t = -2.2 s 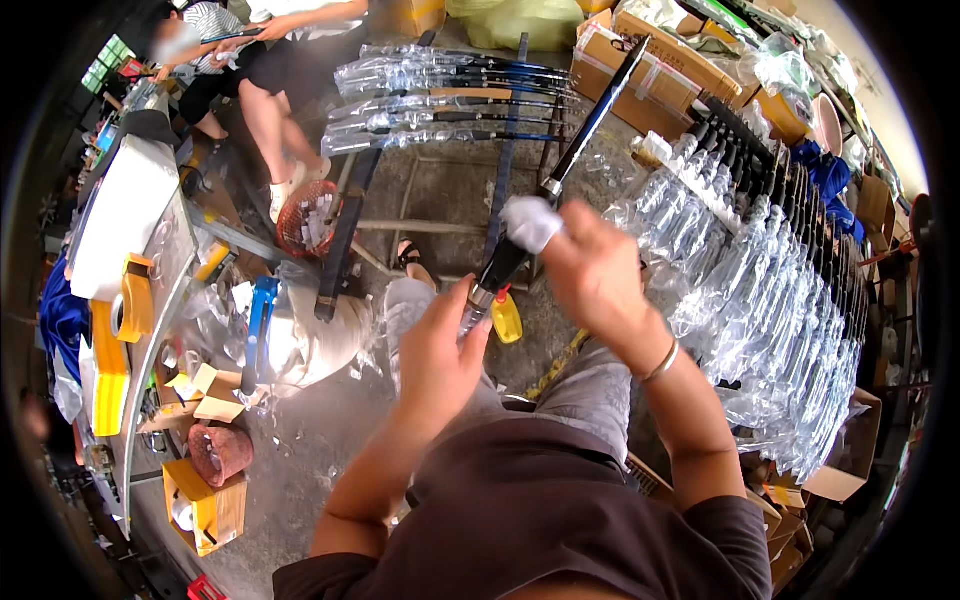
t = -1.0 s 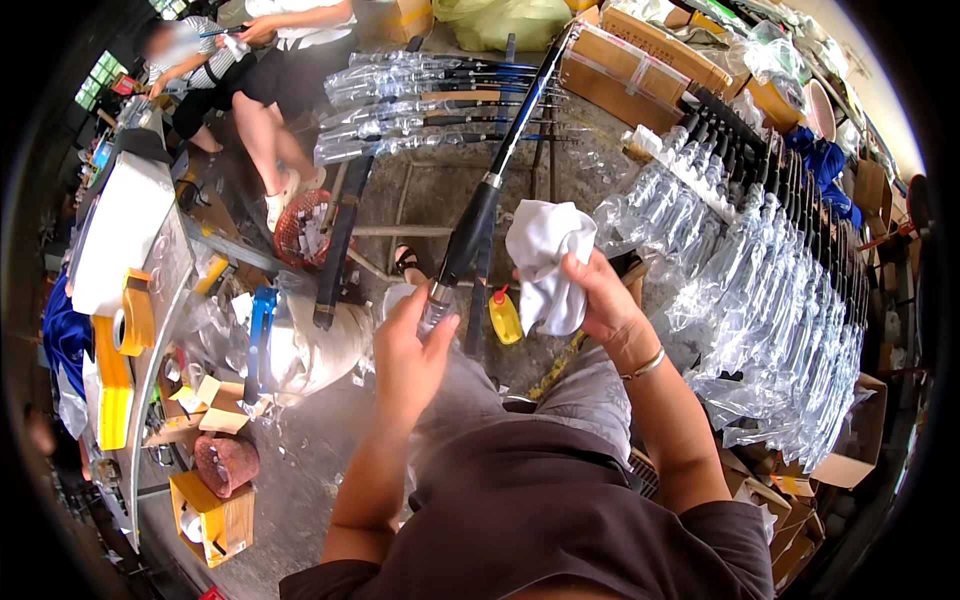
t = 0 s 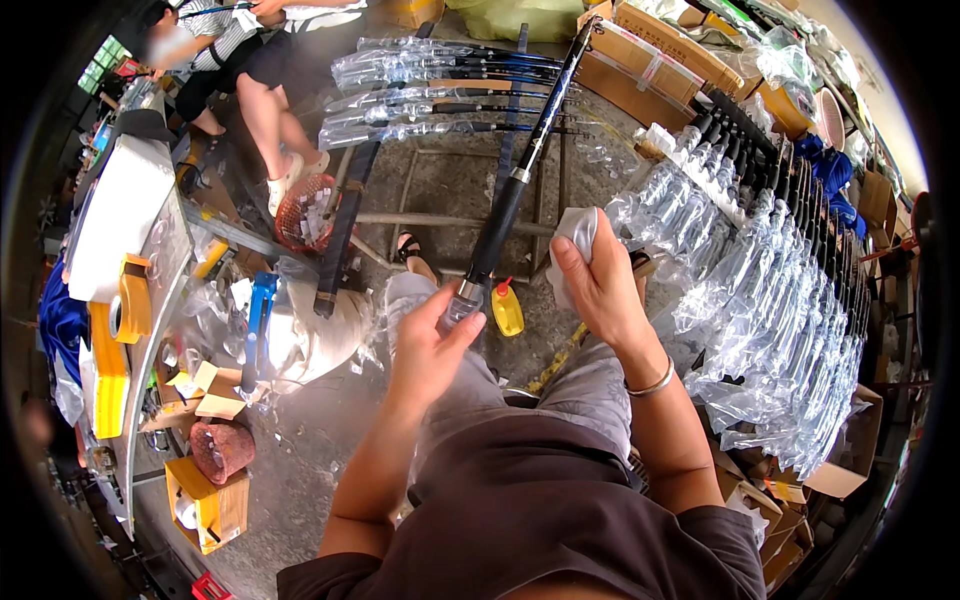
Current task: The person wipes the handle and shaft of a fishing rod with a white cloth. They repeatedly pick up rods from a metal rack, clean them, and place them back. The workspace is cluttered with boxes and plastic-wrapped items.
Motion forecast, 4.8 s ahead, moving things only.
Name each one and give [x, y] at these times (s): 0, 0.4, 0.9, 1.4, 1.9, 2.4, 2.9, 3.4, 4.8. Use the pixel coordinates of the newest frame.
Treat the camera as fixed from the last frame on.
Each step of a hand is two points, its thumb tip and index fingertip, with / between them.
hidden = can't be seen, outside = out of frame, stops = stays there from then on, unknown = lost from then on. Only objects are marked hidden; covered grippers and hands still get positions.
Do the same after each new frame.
white cloth: [573, 247] [515, 232] [527, 276] [545, 217] [520, 268] [565, 212] [495, 287] [531, 235] [503, 311]
black and blue fishing rod with plastic-wrapped handle: [490, 244] [497, 257] [496, 242] [506, 249] [501, 238] [516, 251] [520, 241] [503, 257] [490, 245]
left hand: [480, 318]/[471, 286] [489, 321]/[481, 291] [468, 313]/[492, 307] [458, 316]/[511, 326] [480, 319]/[486, 309] [478, 326]/[470, 284] [463, 318]/[460, 277] [453, 313]/[463, 275] [465, 323]/[473, 300]
right hand: [546, 248]/[564, 235] [530, 264]/[511, 240] [542, 287]/[524, 268] [543, 243]/[526, 204] [537, 282]/[516, 256] [566, 239]/[559, 199] [516, 312]/[500, 283] [547, 260]/[537, 235] [520, 314]/[501, 293]

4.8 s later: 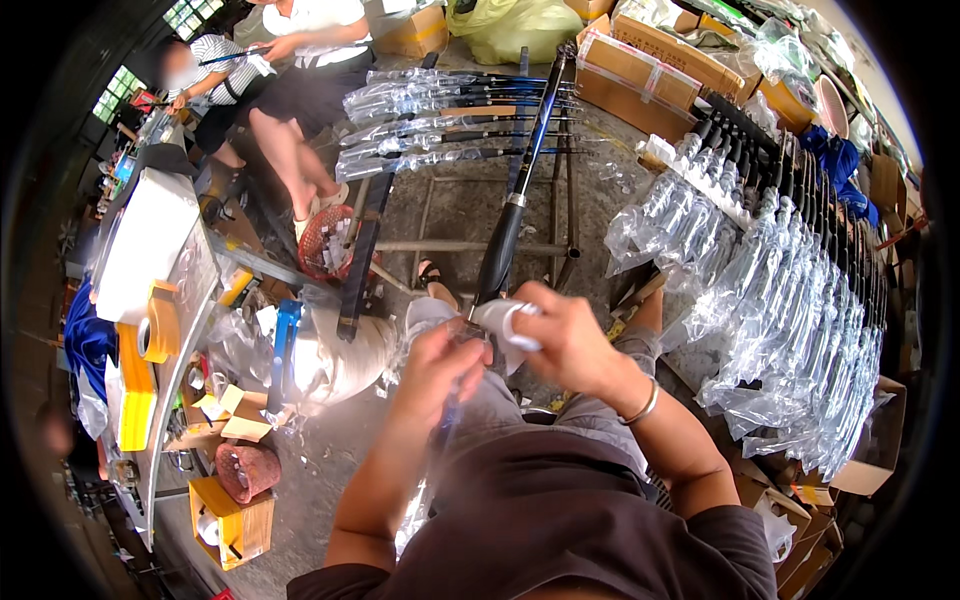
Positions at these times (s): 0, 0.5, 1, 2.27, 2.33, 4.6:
white cloth: [507, 325] [517, 286] [579, 237] [583, 216] [568, 230] [586, 124]
black and blue fishing rod with plastic-wrapped handle: [495, 265] [501, 257] [497, 278] [505, 305] [506, 305] [527, 142]
left hand: [474, 339]/[482, 318] [458, 339]/[503, 339] [475, 357]/[469, 326] [463, 376]/[453, 340] [465, 376]/[456, 340] [527, 232]/[517, 191]
right hand: [524, 329]/[503, 309] [525, 303]/[502, 280] [582, 251]/[564, 213] [593, 235]/[587, 211] [584, 247]/[575, 226] [602, 143]/[573, 108]

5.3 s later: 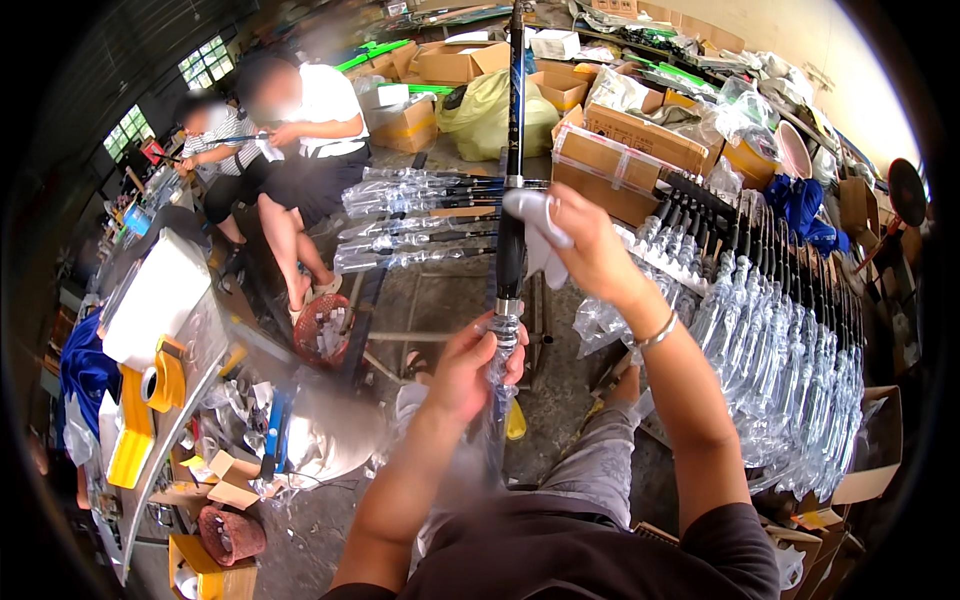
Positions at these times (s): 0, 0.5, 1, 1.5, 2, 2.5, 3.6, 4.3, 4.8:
white cloth: [538, 228] [522, 217] [545, 383] [536, 420] [559, 427] [616, 407] [698, 350] [703, 348] [705, 350]
black and blue fishing rod with plastic-wrapped handle: [510, 261] [507, 262] [479, 236] [486, 244] [552, 230] [616, 209] [720, 229] [726, 233] [728, 234]
left hand: [488, 332]/[515, 307] [495, 334]/[503, 307] [492, 311]/[478, 277] [504, 314]/[485, 284] [399, 217]/[339, 189] [420, 388]/[405, 371] [429, 404]/[426, 399] stops
right hand: [548, 230]/[522, 204] [546, 244]/[525, 219] [533, 402]/[536, 382] [520, 434]/[527, 416] [540, 436]/[538, 421] [598, 385]/[601, 371] [691, 316]/[703, 324] [693, 317]/[704, 316] [698, 319]/[706, 320]

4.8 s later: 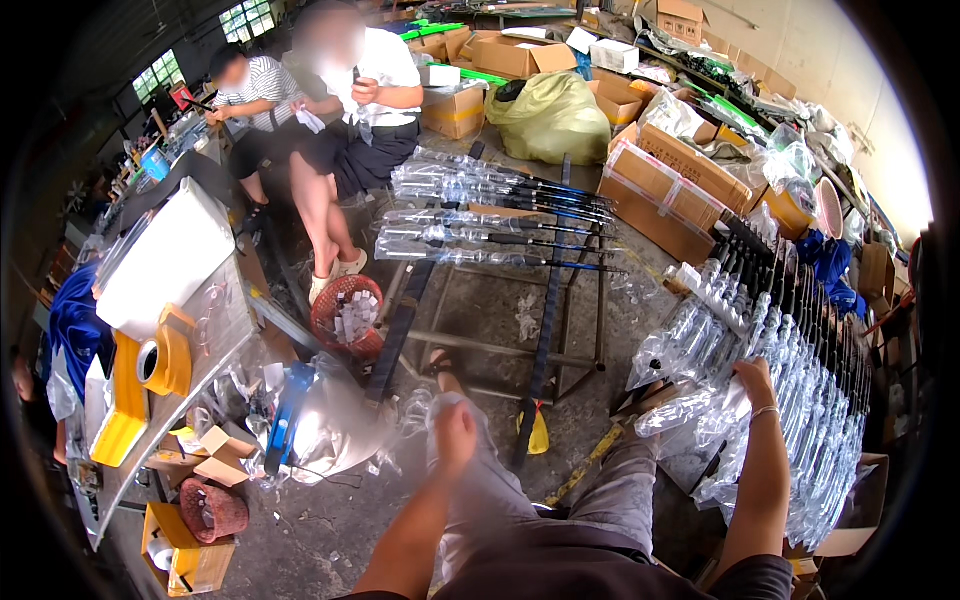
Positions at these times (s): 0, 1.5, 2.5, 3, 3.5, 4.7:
white cloth: [737, 396] [612, 433] [573, 464] [586, 447] [578, 482] [609, 447]
black and blue fishing rod with plastic-wrapped handle: hidden hidden hidden [507, 194] [509, 171] [420, 425]
left hand: [468, 415]/[466, 405] [462, 421]/[461, 410] [491, 260]/[493, 245] [487, 196]/[495, 184] [491, 178]/[493, 169] [450, 460]/[455, 440]
right hand: [736, 366]/[741, 368] [627, 429]/[611, 420] [579, 458]/[567, 460] [591, 443]/[583, 443] [570, 471]/[565, 473] [608, 436]/[603, 439]

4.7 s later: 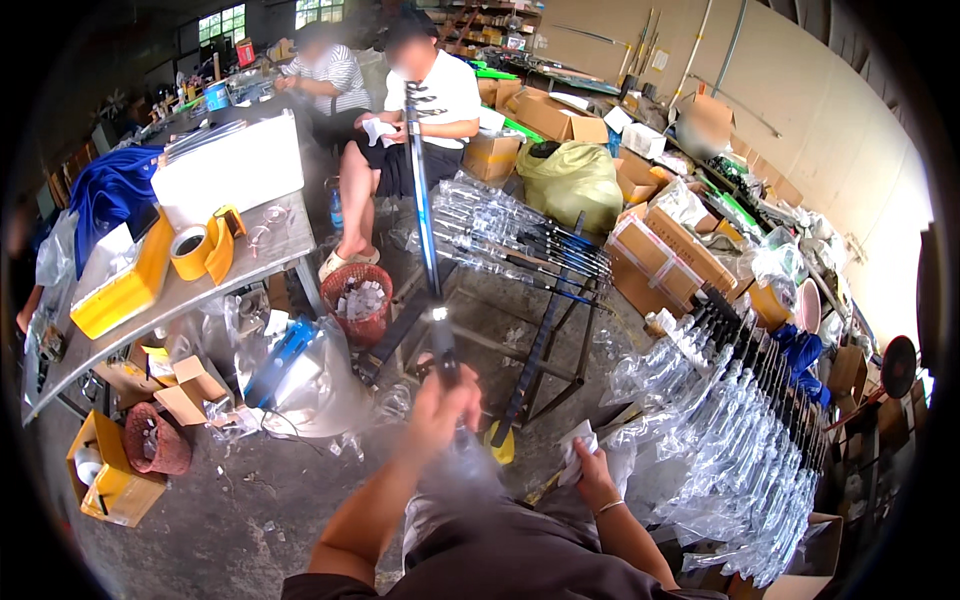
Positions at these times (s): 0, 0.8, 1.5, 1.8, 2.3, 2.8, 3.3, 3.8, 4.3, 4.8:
white cloth: [576, 450] [605, 370] [617, 346] [644, 344] [643, 320] [613, 350] [631, 376] [622, 389] [624, 390] [664, 328]
black and blue fishing rod with plastic-wrapped handle: [446, 352] [492, 350] [546, 301] [554, 317] [596, 346] [615, 331] [592, 327] [614, 286] [590, 285] [598, 322]
left hand: [464, 386]/[469, 375] [500, 400]/[503, 381] [550, 353]/[539, 348] [554, 374]/[540, 358] [580, 396]/[571, 374] [581, 387]/[577, 352] [575, 381]/[566, 359] [615, 360]/[599, 340] [592, 353]/[578, 339] [598, 382]/[579, 370]
right hand: [577, 439]/[572, 442] [622, 356]/[607, 328] [619, 340]/[615, 313] [634, 333]/[632, 313] [636, 341]/[650, 321] [629, 367]/[639, 347] [632, 368]/[623, 348] [637, 378]/[624, 370] [650, 381]/[644, 371] [660, 334]/[667, 307]

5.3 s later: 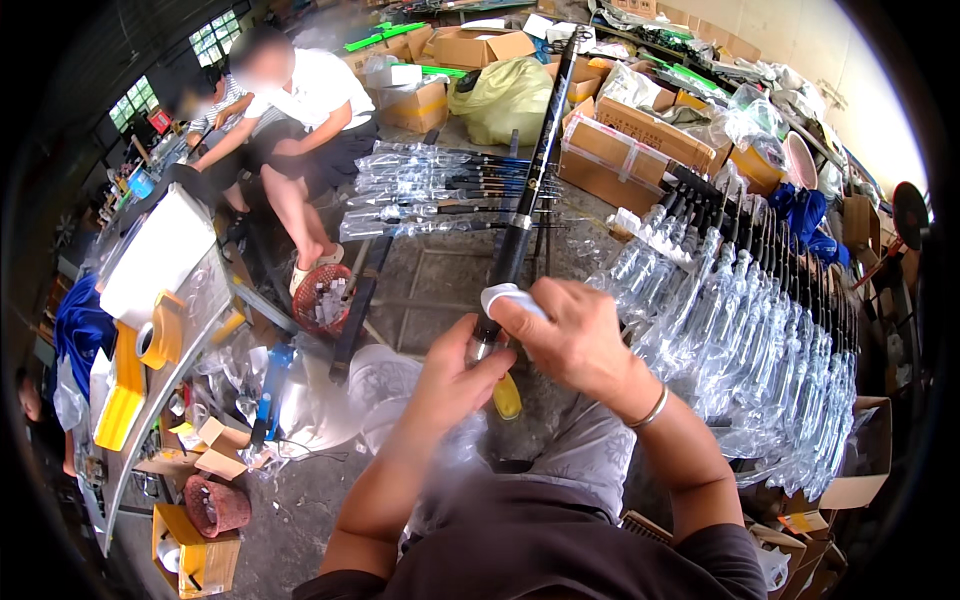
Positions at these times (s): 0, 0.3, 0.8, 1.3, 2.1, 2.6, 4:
white cloth: [510, 304] [518, 308] [525, 317] [526, 279] [540, 265] [538, 268] [531, 271]
black and blue fishing rod with plastic-wrapped handle: [504, 276] [518, 284] [511, 304] [509, 298] [516, 304] [520, 297] [507, 300]
left hand: [515, 354]/[502, 341] [506, 363]/[511, 360] [467, 360]/[497, 396] [503, 359]/[506, 363] [507, 363]/[493, 340] [511, 352]/[495, 329] [511, 372]/[489, 333]
right hand: [525, 325]/[500, 305] [530, 327]/[506, 305] [529, 334]/[512, 312] [533, 313]/[516, 287] [552, 297]/[535, 266] [548, 301]/[534, 269] [543, 294]/[524, 264]

